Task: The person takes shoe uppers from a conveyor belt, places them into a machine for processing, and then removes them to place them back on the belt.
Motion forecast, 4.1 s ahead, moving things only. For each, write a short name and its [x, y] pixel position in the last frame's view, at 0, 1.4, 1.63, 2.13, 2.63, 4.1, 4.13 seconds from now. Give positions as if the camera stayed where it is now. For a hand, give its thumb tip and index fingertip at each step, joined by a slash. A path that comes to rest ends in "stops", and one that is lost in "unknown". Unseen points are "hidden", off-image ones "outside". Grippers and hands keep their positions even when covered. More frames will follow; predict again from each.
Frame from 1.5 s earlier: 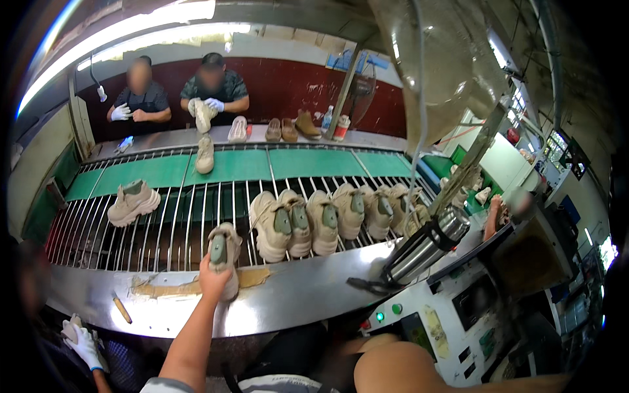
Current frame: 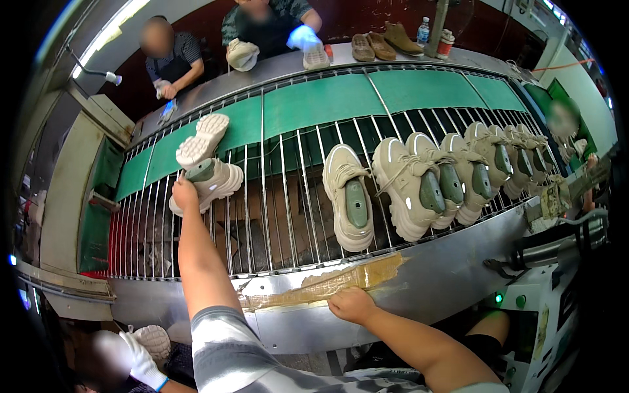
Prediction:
beige sneaker on green last: [208, 185] [551, 375] [574, 332] [573, 289] [579, 292] hidden hidden
left hand: [180, 177]/[181, 183] [490, 323]/[491, 321] [428, 287]/[428, 288] [411, 294]/[408, 295] [444, 290]/[440, 282] [458, 371]/[466, 357] [461, 377]/[471, 360]
right hand: [330, 303]/[338, 304] [541, 364]/[544, 340] [575, 336]/[577, 323] [577, 275]/[581, 287] [564, 334]/[572, 331] [511, 382]/[518, 374] [510, 380]/[517, 370]

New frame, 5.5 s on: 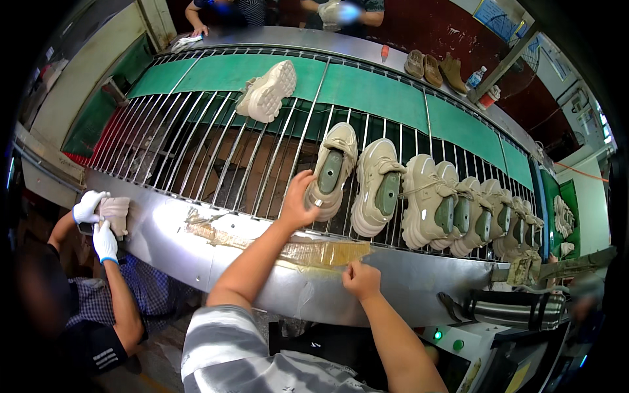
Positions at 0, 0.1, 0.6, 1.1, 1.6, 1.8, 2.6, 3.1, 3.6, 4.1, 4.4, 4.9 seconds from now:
beige sneaker on green last: [332, 171] [347, 169] stops
beige sneaker on green last: [266, 92] [266, 92] [274, 90] [281, 93] [259, 139] [245, 173] outside outside outside outside outside outside
left hand: [316, 203]/[313, 177] [300, 171]/[301, 151] [277, 107]/[281, 94] [278, 111]/[286, 96] [287, 99]/[287, 83] [219, 189]/[221, 168] outside outside outside outside [405, 341]/[404, 338] [388, 347]/[387, 345]
right hand: [349, 270]/[352, 270] [347, 270]/[350, 270] [348, 269]/[353, 271] [340, 268]/[345, 265] [346, 265]/[349, 261] [350, 256]/[352, 251] outside/[471, 379] outside outside outside outside outside

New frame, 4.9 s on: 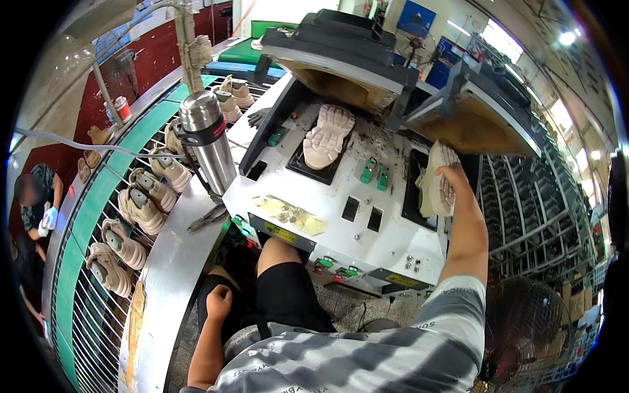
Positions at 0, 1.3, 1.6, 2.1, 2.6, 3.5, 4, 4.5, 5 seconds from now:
beige sneaker on green last: [327, 137] [327, 137] [326, 136] [338, 127] [288, 176] [126, 317] [105, 289] [108, 282] [108, 282]
beige sneaker on green last: [438, 180] [427, 197] [427, 197] hidden hidden hidden hidden hidden hidden
beige sneaker on green last: hidden [80, 326] [80, 326] [80, 326] [80, 326] [80, 326] [80, 326] [85, 315] [87, 321]
left hand: [229, 292]/[229, 291] [268, 264]/[268, 265] [165, 304]/[169, 309] [170, 304]/[174, 309] [195, 295]/[180, 283] [132, 324]/[123, 326] [108, 292]/[97, 294] [98, 325]/[89, 316] [84, 320]/[86, 320]
right hand: [439, 172]/[456, 163] [333, 291]/[334, 289] [322, 145]/[344, 126] [331, 125]/[361, 130] [287, 191]/[293, 179] [168, 293]/[167, 291] [167, 296]/[167, 295] stops

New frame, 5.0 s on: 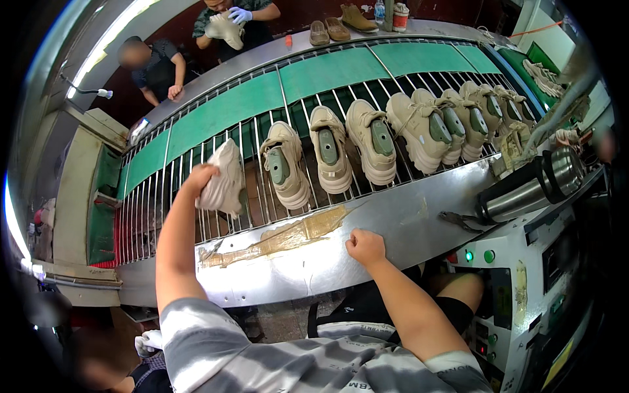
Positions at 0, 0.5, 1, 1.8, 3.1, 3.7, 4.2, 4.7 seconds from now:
beige sneaker on green last: hidden hidden hidden hidden [561, 352] [565, 360] [529, 373] [327, 274]
beige sneaker on green last: [222, 179] [270, 294] [496, 307] [574, 260] [565, 247] hidden hidden hidden
left hand: [217, 172]/[218, 171] [241, 312]/[264, 286] [456, 303]/[470, 298] [409, 233]/[402, 236] [463, 241]/[471, 251] [366, 263]/[375, 264] [429, 336]/[441, 319] [285, 309]/[293, 285]
right hand: [351, 239]/[356, 241] [350, 240]/[353, 238] [497, 326]/[489, 293] [583, 249]/[594, 255] [557, 350]/[562, 356] [556, 355]/[555, 371] [522, 366]/[524, 355] [376, 341]/[375, 324]

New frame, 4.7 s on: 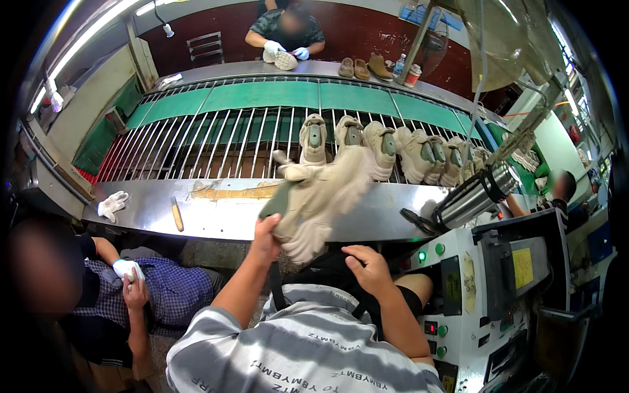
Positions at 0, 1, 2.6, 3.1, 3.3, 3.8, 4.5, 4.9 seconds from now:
beige sneaker on green last: [316, 201] [285, 143] [304, 142] stops
beige sneaker on green last: hidden hidden [268, 112] [271, 107] [257, 113] [247, 207] [482, 339] [507, 376]
left hand: [278, 215]/[287, 206] [297, 152]/[282, 138] [271, 159]/[259, 140] [268, 135]/[267, 113] [260, 119]/[251, 109] [218, 226]/[244, 214] [407, 301]/[408, 304] [349, 242]/[350, 244]
right hand: [347, 261]/[346, 250] [392, 344]/[392, 346] [331, 221]/[336, 220] [317, 225]/[320, 229] [314, 223]/[317, 227] [314, 220]/[315, 220] [470, 361]/[484, 336] [512, 381]/[519, 386]

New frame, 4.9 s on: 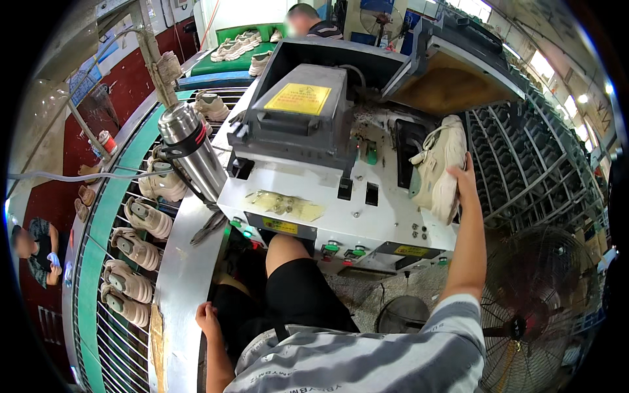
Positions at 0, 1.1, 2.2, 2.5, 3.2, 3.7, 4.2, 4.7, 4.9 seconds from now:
beige sneaker on green last: hidden [302, 122] [305, 119] [330, 127] [141, 336] [145, 364] [122, 327] [122, 323] [121, 322]
beige sneaker on green last: [441, 169] [421, 146] hidden hidden hidden hidden hidden hidden hidden
left hand: [210, 306]/[213, 305] [352, 268]/[353, 268] [189, 328]/[192, 330] [186, 325]/[188, 328] [152, 373]/[151, 349] [165, 371]/[152, 375] [132, 326]/[121, 333] stops
right hand: [451, 167]/[465, 153] [452, 259]/[447, 264] [291, 118]/[319, 107] [315, 147]/[346, 135] [194, 353]/[175, 343] [297, 259]/[298, 258] [351, 287]/[348, 281] stops

